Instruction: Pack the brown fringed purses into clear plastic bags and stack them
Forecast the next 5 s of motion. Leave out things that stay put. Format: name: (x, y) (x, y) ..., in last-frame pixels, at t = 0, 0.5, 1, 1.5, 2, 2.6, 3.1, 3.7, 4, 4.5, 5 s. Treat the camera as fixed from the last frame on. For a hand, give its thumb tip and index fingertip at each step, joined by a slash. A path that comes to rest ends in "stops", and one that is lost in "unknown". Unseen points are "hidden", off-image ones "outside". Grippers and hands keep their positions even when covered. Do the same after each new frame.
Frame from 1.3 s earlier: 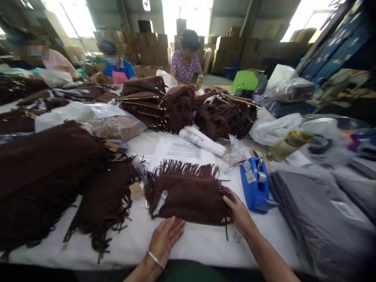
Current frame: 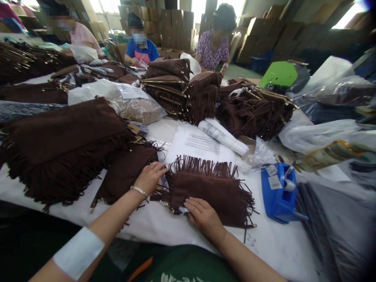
brown fringed purse: (209, 196) (207, 196) (205, 196) (205, 197) (211, 197) (209, 197) (209, 196) (212, 194) (209, 196) (205, 201) (212, 204)
left hand: (158, 176)/(167, 173) (147, 177)/(155, 176) (143, 180)/(149, 179) (143, 228)/(145, 223) (192, 230)/(192, 235) (154, 212)/(160, 205) (154, 194)/(160, 190) (164, 190)/(161, 185) (160, 192)/(161, 192) (170, 178)/(182, 181) (200, 208)/(206, 193)
right hand: (191, 213)/(184, 205) (165, 210)/(166, 196) (169, 192)/(170, 190) (184, 218)/(176, 210) (183, 212)/(177, 205) (191, 221)/(179, 208) (190, 221)/(180, 209) (194, 240)/(191, 217) (187, 217)/(181, 202) (190, 227)/(182, 211) (198, 251)/(189, 230)

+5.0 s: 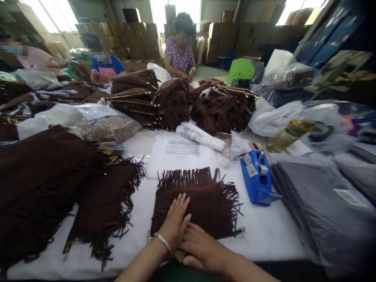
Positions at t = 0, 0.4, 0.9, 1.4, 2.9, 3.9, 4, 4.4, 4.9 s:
brown fringed purse: (195, 210) (190, 210) (197, 210) (187, 207) (183, 201) (183, 207) (185, 208) (191, 207) (187, 204)
left hand: (186, 216)/(189, 199) (207, 228)/(225, 219) (209, 230)/(230, 224) (220, 262)/(227, 266) (161, 220)/(168, 215) (170, 189)/(176, 182) (175, 197)/(183, 189) (179, 209)/(187, 202) (182, 175)/(184, 167)
right hand: (183, 266)/(173, 246) (241, 242)/(230, 238) (243, 198)/(215, 194) (209, 225)/(201, 204) (214, 214)/(201, 213) (178, 238)/(168, 221) (183, 246)/(174, 232) (193, 209)/(186, 193) (233, 176)/(220, 182)

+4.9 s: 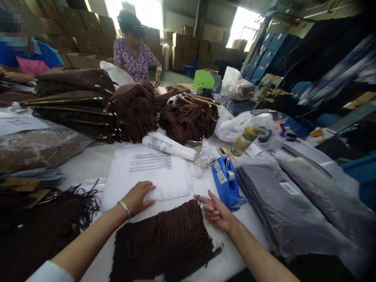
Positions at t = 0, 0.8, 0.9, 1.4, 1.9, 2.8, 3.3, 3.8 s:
brown fringed purse: (163, 244) (163, 244) (163, 244) (163, 244) (163, 244) (163, 244) (160, 281) outside
clear plastic bag: (148, 174) (148, 175) (147, 175) (144, 181) (161, 177) (153, 213) (162, 258) (167, 276)
left hand: (153, 199)/(155, 188) (154, 188)/(147, 192) (153, 184)/(149, 188) (149, 168)/(151, 164) (124, 202)/(127, 190) (108, 253)/(117, 238) outside outside
right hand: (208, 190)/(196, 198) (156, 197)/(155, 206) (154, 187)/(155, 190) (157, 182)/(156, 174) (201, 181)/(201, 170) (198, 213)/(193, 212) (213, 261)/(202, 259) (235, 274)/(226, 258)

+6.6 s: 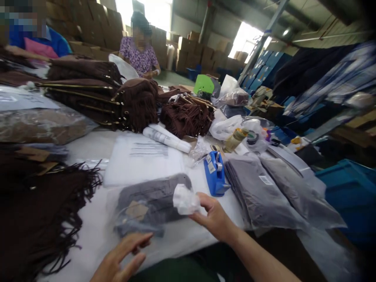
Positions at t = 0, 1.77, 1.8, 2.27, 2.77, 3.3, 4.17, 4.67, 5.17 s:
brown fringed purse: (154, 204) (154, 204) (154, 204) (154, 204) (160, 205) (156, 203) (148, 208) (150, 206) (146, 204)
clear plastic bag: (153, 210) (154, 204) (155, 205) (158, 219) (158, 217) (155, 214) (147, 213) (147, 211) (144, 208)
left hand: (142, 254)/(149, 236) (174, 227)/(176, 225) (174, 227)/(176, 225) (132, 256)/(142, 244) (120, 260)/(141, 240) (101, 272)/(134, 251) (94, 239)/(98, 236) (151, 222)/(145, 227) (151, 227)/(147, 224)
right hand: (189, 214)/(189, 213) (189, 197)/(181, 202) (188, 199)/(182, 202) (175, 236)/(169, 248) (156, 224)/(161, 199) (185, 259)/(175, 240) (187, 215)/(186, 221) (188, 207)/(191, 216) (220, 186)/(226, 180)

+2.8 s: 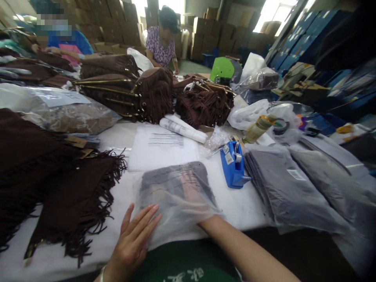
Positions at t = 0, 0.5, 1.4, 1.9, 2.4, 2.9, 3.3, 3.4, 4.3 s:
brown fringed purse: (175, 189) (172, 188) (165, 191) (167, 190) (163, 188) (162, 186) (162, 187) (163, 188) (164, 194)
clear plastic bag: (174, 200) (171, 197) (164, 195) (164, 194) (161, 191) (161, 188) (160, 189) (161, 190) (160, 198)
blue tape dispenser: (233, 164) (233, 164) (233, 164) (233, 164) (232, 162) (223, 153) stops
strip of clear tape: hidden hidden hidden hidden hidden hidden (231, 158) (233, 163) (231, 170)
left hand: (143, 231)/(159, 217) (129, 238)/(154, 226) (122, 212)/(125, 210) (167, 204)/(162, 207) (168, 208)/(164, 205) (167, 207)/(163, 204) (167, 207)/(163, 204) (167, 207)/(163, 204) (164, 203)/(161, 207)
right hand: (172, 205)/(176, 184) (200, 240)/(190, 222) (201, 201)/(200, 206) (203, 194)/(205, 203) (237, 176)/(244, 171) (228, 167)/(234, 162) (236, 160)/(231, 162) (237, 164)/(232, 166) (225, 181)/(234, 165)

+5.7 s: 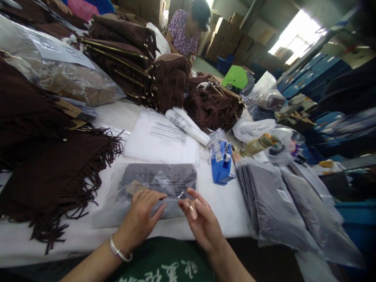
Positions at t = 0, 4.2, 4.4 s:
left hand: (165, 206)/(166, 200) (31, 166)/(22, 165) (41, 160)/(42, 166)

